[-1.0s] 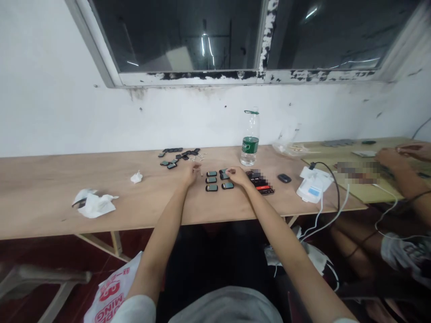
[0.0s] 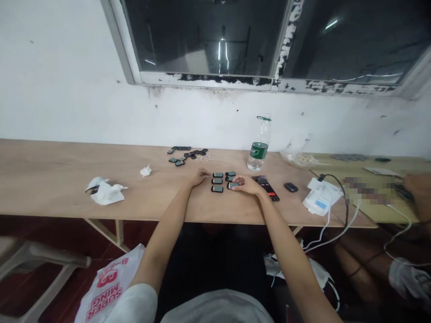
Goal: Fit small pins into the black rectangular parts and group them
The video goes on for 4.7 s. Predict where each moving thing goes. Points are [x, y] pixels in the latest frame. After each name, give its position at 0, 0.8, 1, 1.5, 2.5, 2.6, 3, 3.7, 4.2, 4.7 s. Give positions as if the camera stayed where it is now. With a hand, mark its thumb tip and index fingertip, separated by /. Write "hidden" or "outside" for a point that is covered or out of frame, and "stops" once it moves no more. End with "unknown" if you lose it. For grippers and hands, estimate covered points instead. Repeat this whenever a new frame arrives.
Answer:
black rectangular part: [233, 186] [232, 176] [232, 176] [233, 175] [233, 182] stops
black rectangular part: [217, 188] [217, 188] [217, 188] [217, 188] [217, 188] [217, 188] [217, 188] [220, 188] [227, 178] [228, 176]
left hand: [210, 176]/[210, 176] [224, 177]/[231, 175] [222, 178]/[231, 175] [220, 180]/[232, 174] [206, 163]/[208, 165] [201, 163]/[203, 166] [204, 176]/[204, 172] [211, 167]/[213, 170] [222, 178]/[227, 177] [221, 179]/[229, 176]
right hand: [231, 190]/[234, 183] [230, 177]/[232, 174] [231, 176]/[232, 174] [232, 175]/[233, 173] [233, 179]/[232, 181] [234, 180]/[232, 182] [234, 179]/[233, 181] [219, 188]/[223, 186] [227, 176]/[232, 176] [229, 174]/[233, 175]

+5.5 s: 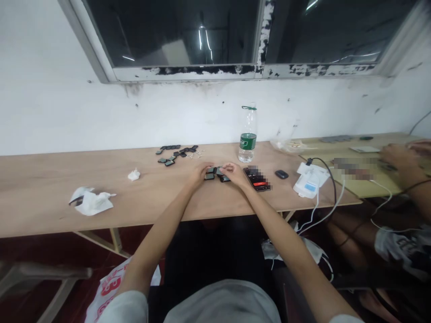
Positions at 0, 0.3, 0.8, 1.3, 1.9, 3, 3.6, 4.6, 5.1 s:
black rectangular part: [218, 170] [214, 184] stops
black rectangular part: [209, 176] [209, 176] [208, 177] [210, 177] [213, 171] [215, 169] [210, 179] stops
left hand: [209, 166]/[214, 165] [190, 161]/[194, 162] [192, 173]/[192, 175] [197, 175]/[195, 173] [207, 172]/[214, 169] [209, 170]/[214, 168] [189, 168]/[189, 169] [198, 169]/[201, 169] [204, 169]/[209, 168]
right hand: [219, 169]/[223, 169] [213, 181]/[215, 182] [212, 175]/[210, 176] [211, 179]/[211, 175] [213, 169]/[216, 168] [213, 168]/[219, 167] [212, 174]/[211, 178] [212, 171]/[212, 170] [210, 168]/[213, 167]

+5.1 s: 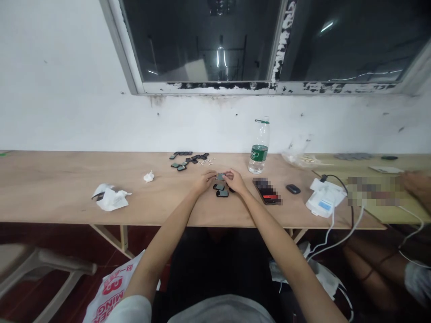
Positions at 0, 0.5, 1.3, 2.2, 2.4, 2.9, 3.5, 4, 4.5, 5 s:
left hand: [215, 176]/[219, 175] [213, 178]/[220, 174] [210, 172]/[215, 172] [202, 182]/[201, 176] [200, 174]/[199, 174] [201, 177]/[201, 179] [198, 179]/[202, 179] [200, 177]/[202, 178] [201, 177]/[200, 176] [201, 180]/[200, 174]
right hand: [221, 176]/[223, 174] [222, 174]/[224, 174] [221, 176]/[224, 176] [237, 177]/[234, 178] [238, 178]/[235, 178] [238, 180]/[235, 179] [239, 178]/[237, 180] [243, 177]/[241, 179] [232, 182]/[235, 180] [234, 188]/[237, 187]

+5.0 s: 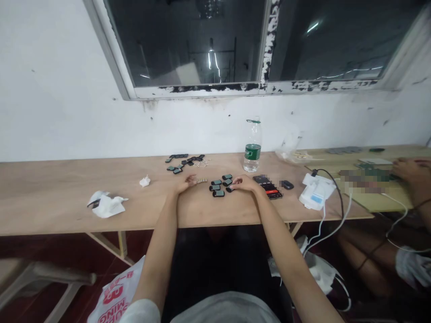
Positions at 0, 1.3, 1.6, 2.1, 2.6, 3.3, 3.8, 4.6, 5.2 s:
black rectangular part: [231, 188] [224, 177] [223, 178] [222, 179] [227, 181] [230, 187] stops
black rectangular part: [218, 194] [218, 194] [218, 194] [218, 194] [218, 194] [218, 194] [218, 194] [219, 194] [215, 181]
left hand: [197, 182]/[196, 176] [216, 178]/[220, 176] [218, 179]/[222, 177] [219, 181]/[219, 176] [214, 177]/[215, 176] [201, 185]/[200, 181] [198, 184]/[200, 181] [199, 185]/[198, 184] [208, 185]/[212, 182]
right hand: [230, 188]/[233, 186] [223, 175]/[228, 174] [222, 175]/[227, 175] [222, 179]/[225, 177] [226, 179]/[229, 179] [233, 185]/[231, 187] [234, 183]/[230, 183] [218, 197]/[220, 193] [215, 180]/[217, 178]

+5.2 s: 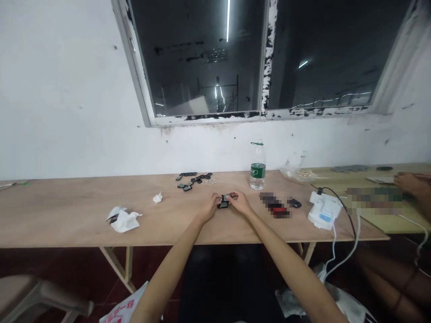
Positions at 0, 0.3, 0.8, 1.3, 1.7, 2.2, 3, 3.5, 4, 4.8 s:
black rectangular part: [224, 198] [222, 199] [222, 203] [223, 211] stops
left hand: [219, 202]/[222, 200] [219, 201]/[223, 199] [221, 204]/[221, 200] [218, 206]/[219, 204] [215, 208]/[219, 206] [208, 207]/[212, 202] [212, 201]/[210, 199] [214, 199]/[210, 199] [213, 197]/[211, 195] [228, 192]/[229, 190]
right hand: [225, 197]/[227, 196] [224, 198]/[226, 197] [223, 202]/[224, 201] [224, 211]/[225, 211] [227, 213]/[227, 214] [227, 211]/[226, 212] [228, 212]/[227, 212] [240, 194]/[235, 194] [236, 195]/[237, 195] [230, 189]/[232, 190]

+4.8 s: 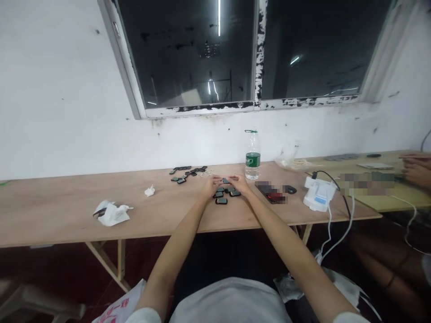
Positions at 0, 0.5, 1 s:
left hand: [223, 181]/[223, 180] [222, 185]/[221, 181] [224, 193]/[224, 191]
right hand: [224, 178]/[227, 178] [224, 179]/[226, 179] [231, 183]/[230, 182]

